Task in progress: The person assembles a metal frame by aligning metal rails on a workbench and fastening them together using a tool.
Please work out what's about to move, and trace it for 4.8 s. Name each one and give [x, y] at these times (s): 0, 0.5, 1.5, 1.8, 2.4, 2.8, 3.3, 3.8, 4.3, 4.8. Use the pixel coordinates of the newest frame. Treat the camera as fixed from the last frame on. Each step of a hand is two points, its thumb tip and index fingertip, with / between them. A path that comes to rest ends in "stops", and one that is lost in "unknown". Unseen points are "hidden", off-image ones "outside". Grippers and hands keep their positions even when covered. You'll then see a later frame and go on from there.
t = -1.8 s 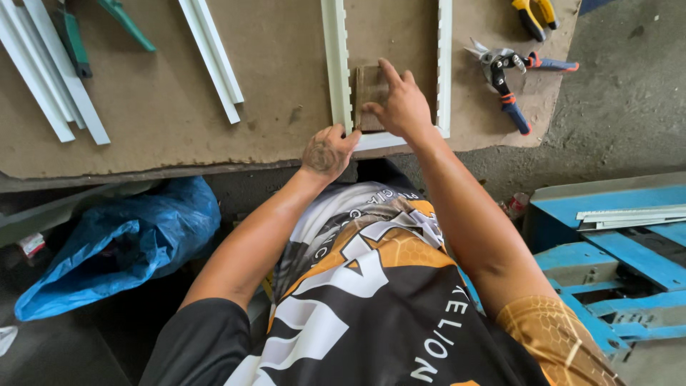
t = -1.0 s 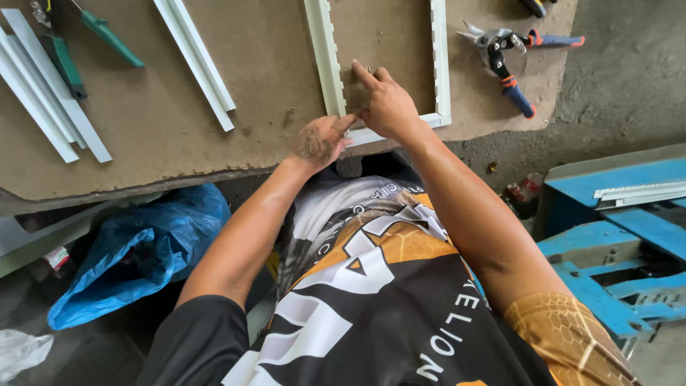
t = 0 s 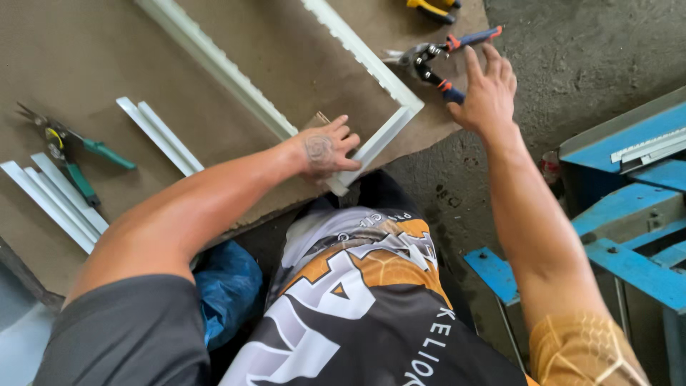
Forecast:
white U-shaped metal frame: [381, 139] [469, 36] [398, 82] [403, 59] [387, 67] [383, 66] [395, 70] [400, 73] stops
small wooden block: [319, 131] [367, 50] [347, 107] [350, 96] [342, 108] [341, 108] [349, 105] stops
tin snips with blue and red handles: [431, 60] [431, 67] outside outside hidden hidden hidden hidden hidden hidden
yellow-handled pliers: [431, 7] [431, 7] outside outside [425, 147] [414, 147] [426, 158] [437, 135] [436, 131] [433, 139]
left hand: [328, 169]/[356, 167] [385, 132]/[432, 108] [368, 139]/[391, 121] [377, 123]/[400, 99] [381, 130]/[399, 102] [380, 129]/[395, 102] [379, 134]/[398, 105] [379, 131]/[403, 105] stops
right hand: [454, 104]/[475, 48] [446, 130]/[471, 68] [411, 11]/outside [446, 27]/[464, 2] [412, 152]/[411, 151] [397, 151]/[408, 147] [414, 163]/[427, 156] [439, 149]/[438, 130] [445, 149]/[436, 126] [442, 153]/[432, 134]

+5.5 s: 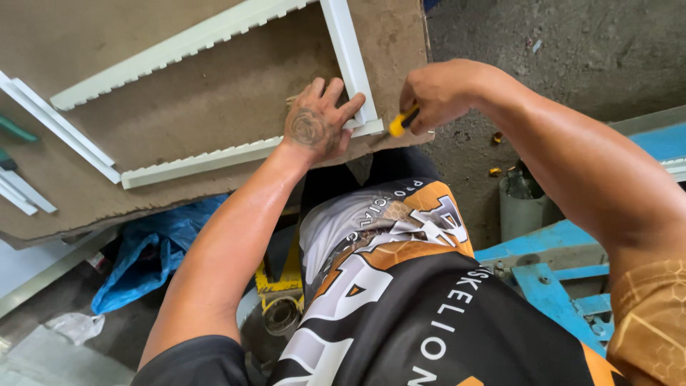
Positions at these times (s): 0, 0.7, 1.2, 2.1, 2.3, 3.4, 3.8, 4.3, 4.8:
white U-shaped metal frame: [348, 56] [347, 56] [341, 55] [338, 47] [340, 48] hidden hidden outside [264, 1]
small wooden block: [297, 104] [296, 105] [298, 111] hidden hidden hidden hidden outside [219, 65]
yellow-handled pliers: [401, 123] [409, 101] [399, 132] [519, 173] hidden hidden hidden [392, 111] [329, 108]
right hand: [417, 128]/[407, 105] [426, 124]/[421, 101] [384, 147]/[394, 138] [463, 178]/[476, 160] [515, 239]/[530, 223] [370, 129]/[380, 102] [309, 125]/[313, 89] [354, 138]/[366, 98] [325, 124]/[332, 114]

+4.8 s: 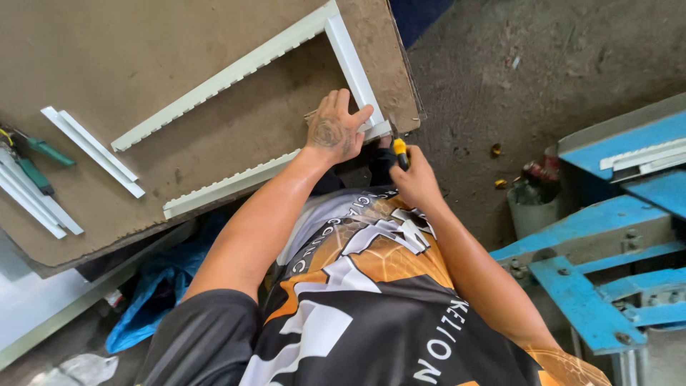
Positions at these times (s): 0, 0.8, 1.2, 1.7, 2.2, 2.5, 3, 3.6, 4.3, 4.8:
white U-shaped metal frame: [353, 69] [352, 69] [352, 68] [258, 44] hidden hidden [316, 34] [372, 62] [371, 91] [374, 98]
small wooden block: [313, 120] hidden hidden hidden outside outside [203, 151] [334, 118] [330, 139] [328, 140]
yellow-handled pliers: [400, 149] [392, 147] [392, 146] [452, 130] [416, 133] [402, 137] [443, 141] [433, 140] [458, 155] [440, 153]
left hand: [359, 134]/[370, 111] [363, 132]/[372, 108] [365, 134]/[373, 109] [303, 151]/[301, 104] unknown
right hand: [397, 163]/[402, 153] [386, 167]/[394, 149] [390, 166]/[400, 147] [440, 148]/[448, 144] [397, 143]/[401, 133] [369, 116]/[371, 107] [430, 158]/[434, 151] [422, 155]/[429, 147] [465, 174]/[471, 155] [466, 163]/[452, 150]

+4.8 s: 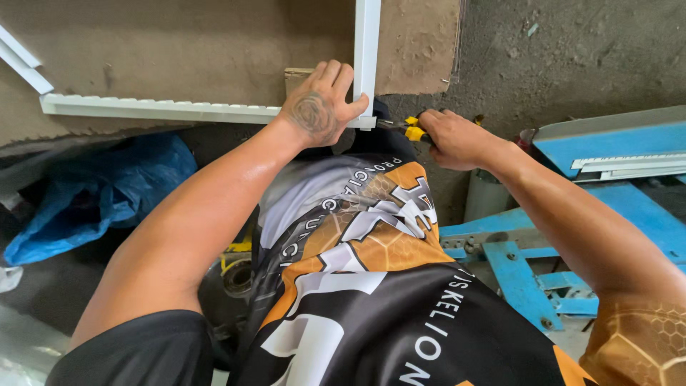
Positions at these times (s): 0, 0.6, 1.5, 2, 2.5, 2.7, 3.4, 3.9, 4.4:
white U-shaped metal frame: [367, 48] [367, 42] [409, 58] [362, 45] [368, 40] stops
yellow-handled pliers: [413, 130] [407, 126] [420, 134] [426, 138] [409, 123] [408, 122] [407, 121] [409, 127] [408, 128]
left hand: [342, 118]/[361, 99] [341, 116]/[359, 98] [336, 193]/[382, 175] [338, 116]/[357, 97] [342, 111]/[361, 92] stops
right hand: [435, 148]/[425, 130] [415, 139]/[417, 116] [375, 184]/[359, 157] [436, 157]/[440, 141] [426, 145]/[425, 123] [417, 143]/[423, 122] [408, 138]/[418, 123] stops

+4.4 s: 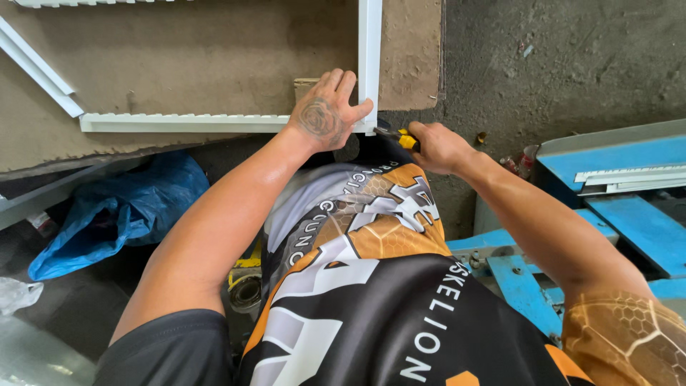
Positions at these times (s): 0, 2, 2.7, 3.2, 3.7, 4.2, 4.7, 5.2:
white U-shaped metal frame: [369, 57] [328, 29] [318, 20] stops
small wooden block: [307, 91] [267, 58] stops
tin snips with blue and red handles: hidden outside [380, 117] [373, 118] [376, 116] [377, 115] [379, 118] [386, 112]
left hand: [346, 122]/[364, 105] [313, 97]/[327, 85] [301, 86]/[324, 77] stops
right hand: [410, 151]/[415, 139] outside/[415, 2] [409, 140]/[393, 122] [401, 139]/[390, 125] [403, 137]/[390, 122] [405, 137]/[395, 122] [406, 141]/[395, 119] [413, 137]/[401, 116]

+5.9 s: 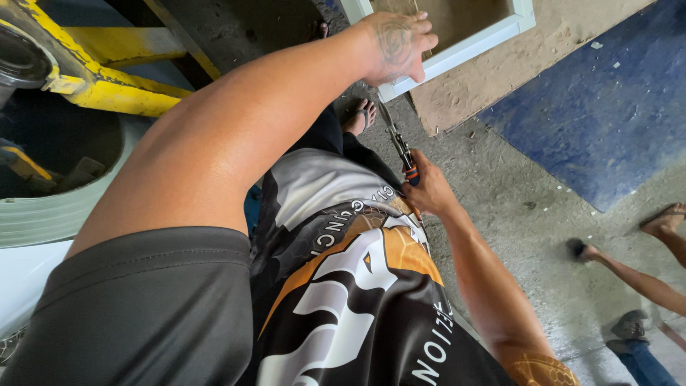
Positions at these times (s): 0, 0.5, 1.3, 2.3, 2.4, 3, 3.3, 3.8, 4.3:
white U-shaped metal frame: [461, 53] [460, 53] [456, 57] [475, 132] [474, 135] [461, 136] [463, 135] [466, 131] [473, 128]
small wooden block: [398, 7] [398, 8] [395, 9] [424, 101] [426, 105] [426, 101] [429, 98] [432, 93] [439, 89]
tin snips with blue and red handles: [403, 150] [402, 148] [400, 147] [401, 209] [394, 214] [386, 199] [387, 195] [388, 191] [387, 187]
left hand: [386, 70]/[408, 84] [382, 72]/[407, 83] [380, 75]/[405, 86] [415, 151]/[439, 155] [417, 157]/[442, 160] [420, 152]/[446, 150] [423, 149]/[449, 147] [425, 146]/[452, 145] [430, 143]/[457, 143]
right hand: [409, 183]/[408, 157] [405, 181]/[406, 161] [406, 176]/[404, 162] [379, 234]/[390, 217] [369, 236]/[380, 223] [363, 221]/[379, 207] [364, 215]/[379, 203] [366, 209]/[378, 200] [363, 202]/[370, 199]

